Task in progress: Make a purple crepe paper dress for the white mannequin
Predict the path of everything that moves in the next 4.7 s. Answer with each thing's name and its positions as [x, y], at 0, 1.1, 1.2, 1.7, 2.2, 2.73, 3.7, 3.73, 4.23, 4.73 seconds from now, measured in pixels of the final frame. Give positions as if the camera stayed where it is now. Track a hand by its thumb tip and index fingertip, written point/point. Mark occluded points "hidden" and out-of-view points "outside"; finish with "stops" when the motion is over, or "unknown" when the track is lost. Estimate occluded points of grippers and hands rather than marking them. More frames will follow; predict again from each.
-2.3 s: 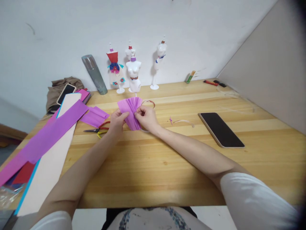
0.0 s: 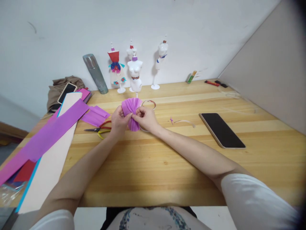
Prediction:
left hand: [134, 113]/[130, 109] [134, 111]/[132, 116] [135, 113]/[130, 114] [130, 107]/[125, 114] [131, 107]/[126, 112] [136, 112]/[132, 116] [133, 110]/[130, 112] [133, 110]/[129, 113] [129, 106]/[126, 112] [135, 111]/[130, 114]

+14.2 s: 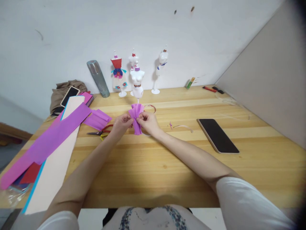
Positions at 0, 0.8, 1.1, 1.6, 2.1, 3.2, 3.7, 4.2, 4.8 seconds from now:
pleated purple crepe paper: [136, 118] [138, 115] [134, 118] [134, 118] [134, 118] [137, 123] [139, 116] [139, 111] [118, 100]
left hand: [136, 119]/[132, 121] [139, 121]/[135, 121] [136, 118]/[137, 122] [139, 117]/[139, 121] [136, 115]/[138, 123] [137, 121]/[142, 129] [145, 129]/[140, 116] [144, 122]/[142, 114] [127, 107]/[126, 102]
right hand: [137, 118]/[140, 121] [139, 117]/[141, 120] [137, 121]/[138, 124] [137, 119]/[136, 122] [134, 119]/[138, 121] [133, 120]/[125, 121] [131, 118]/[130, 116] [130, 113]/[129, 112] [140, 95]/[143, 86]

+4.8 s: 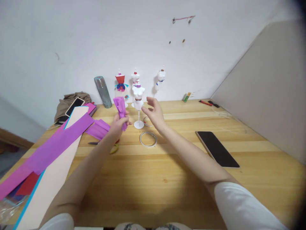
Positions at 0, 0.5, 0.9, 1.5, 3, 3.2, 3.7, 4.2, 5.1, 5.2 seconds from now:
pleated purple crepe paper: [121, 112] [123, 104] [126, 104] [130, 105] [133, 108] stops
white mannequin with purple collar: [139, 100] [138, 103] [137, 106] [138, 106] [135, 107] [134, 108] stops
left hand: [129, 119]/[128, 114] [129, 111]/[129, 105] [132, 112]/[133, 107] [134, 115]/[137, 109] [138, 114]/[136, 108] [138, 113]/[136, 107] [139, 113]/[137, 108] [143, 114]/[137, 109] stops
right hand: [141, 108]/[144, 100] [136, 109]/[135, 104] [135, 112]/[134, 106] [136, 113]/[136, 106] [133, 113]/[136, 107] [134, 112]/[135, 110] [136, 112]/[135, 111] [137, 112]/[137, 112] [139, 111]/[141, 112] [139, 111]/[140, 112]

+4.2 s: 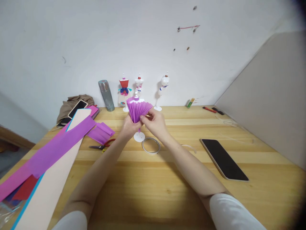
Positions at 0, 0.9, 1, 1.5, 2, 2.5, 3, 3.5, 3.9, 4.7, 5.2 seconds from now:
right hand: [141, 117]/[141, 117] [143, 117]/[145, 118] [142, 116]/[144, 117] [142, 116]/[144, 117] [144, 116]/[145, 117] [146, 114]/[149, 115] [145, 116]/[146, 116] [144, 115]/[143, 114] [144, 117]/[143, 115] [145, 117]/[142, 114] [144, 117]/[144, 114]

